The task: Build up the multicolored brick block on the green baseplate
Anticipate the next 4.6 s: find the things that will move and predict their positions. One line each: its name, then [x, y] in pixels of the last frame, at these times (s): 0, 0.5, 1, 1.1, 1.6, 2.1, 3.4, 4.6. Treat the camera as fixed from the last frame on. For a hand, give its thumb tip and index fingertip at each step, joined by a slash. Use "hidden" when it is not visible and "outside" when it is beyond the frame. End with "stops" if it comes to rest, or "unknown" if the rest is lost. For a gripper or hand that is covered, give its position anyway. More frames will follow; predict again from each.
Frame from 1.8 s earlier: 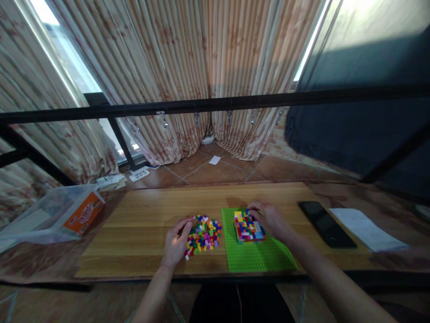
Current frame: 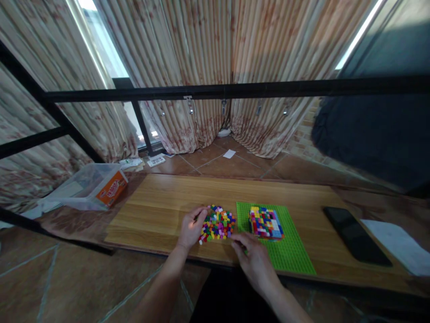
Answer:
small dark purple brick: hidden [220, 230] [251, 221] [270, 215] [270, 209] [268, 209] hidden hidden
right hand: [235, 241]/[229, 240] [221, 232]/[216, 233] [256, 227]/[250, 221] [273, 222]/[266, 216] [274, 208]/[268, 210] [270, 208]/[262, 201] [261, 228]/[255, 224] [265, 227]/[260, 223]

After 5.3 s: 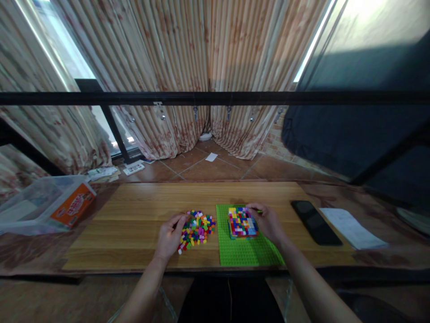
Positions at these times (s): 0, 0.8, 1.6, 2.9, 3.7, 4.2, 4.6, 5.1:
right hand: [249, 209]/[245, 209] [248, 209]/[243, 213] [208, 231]/[205, 227] [254, 212]/[250, 210] [249, 213]/[248, 216] [257, 217]/[259, 208] [232, 234]/[257, 213] [237, 233]/[257, 212]

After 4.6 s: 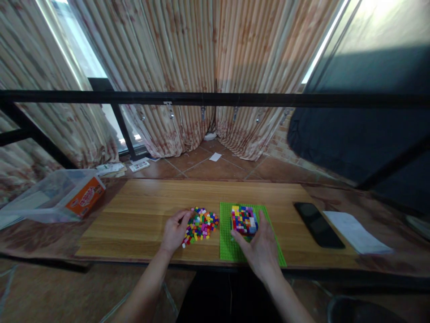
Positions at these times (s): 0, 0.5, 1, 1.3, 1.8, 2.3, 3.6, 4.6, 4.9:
left hand: [191, 214]/[195, 214] [191, 215]/[194, 214] [190, 215]/[195, 214] [190, 215]/[195, 215] [190, 216]/[195, 215] [197, 222]/[198, 218] [194, 219]/[196, 216] stops
right hand: [235, 230]/[260, 211] [239, 230]/[260, 211] [218, 234]/[212, 233] [216, 231]/[210, 232] [199, 219]/[198, 217] [201, 219]/[198, 218] [256, 211]/[251, 211] [249, 208]/[250, 207] [250, 209]/[252, 206]

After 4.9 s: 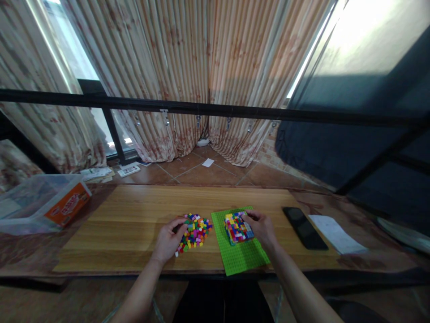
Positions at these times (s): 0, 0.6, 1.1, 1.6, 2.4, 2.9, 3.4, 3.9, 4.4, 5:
small pale pink brick: hidden [197, 218] [190, 223] [253, 222] [249, 216] [248, 215] hidden hidden hidden hidden
left hand: [188, 226]/[190, 222] [185, 224]/[188, 222] [187, 226]/[190, 226] [187, 226]/[190, 225] [188, 225]/[191, 226] [189, 226]/[191, 227] [188, 225]/[192, 226] [184, 223]/[188, 226] [170, 219]/[179, 221] [173, 257]/[176, 236]
right hand: [243, 214]/[244, 212] [198, 230]/[191, 222] [192, 225]/[185, 228] [254, 225]/[250, 224] [248, 218]/[247, 218] [248, 217]/[249, 217] [255, 220]/[256, 219] [242, 241]/[242, 241] [213, 266]/[207, 269] [213, 264]/[207, 267]

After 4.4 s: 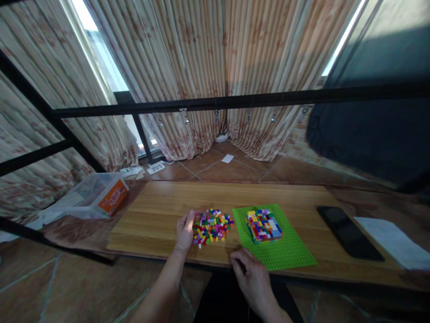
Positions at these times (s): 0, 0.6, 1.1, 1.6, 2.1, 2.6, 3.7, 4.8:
small yellow brick: hidden hidden [214, 238] [231, 242] [294, 227] [276, 215] [275, 214] hidden
left hand: [193, 212]/[200, 214] [196, 248]/[199, 229] [197, 245]/[201, 230] [199, 244]/[201, 232] stops
right hand: [235, 260]/[230, 263] [235, 258]/[230, 261] [217, 245]/[209, 238] [232, 245]/[232, 244] [296, 229]/[291, 226] [278, 217]/[275, 217] [274, 216]/[276, 215] [221, 237]/[215, 234]

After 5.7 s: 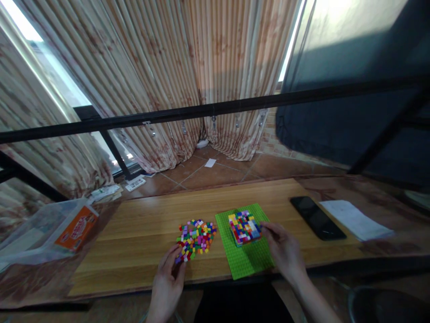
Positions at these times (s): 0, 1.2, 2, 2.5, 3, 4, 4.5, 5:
small lime brick: [261, 226] [250, 217] hidden hidden hidden hidden hidden hidden
small red brick: hidden hidden hidden hidden hidden hidden [200, 248] [267, 232]
right hand: [263, 228]/[258, 225] [256, 220]/[252, 211] [252, 208]/[250, 208] [247, 211]/[245, 212] [251, 213]/[249, 214] [196, 259]/[191, 259] [204, 250]/[200, 252] [267, 231]/[265, 231]

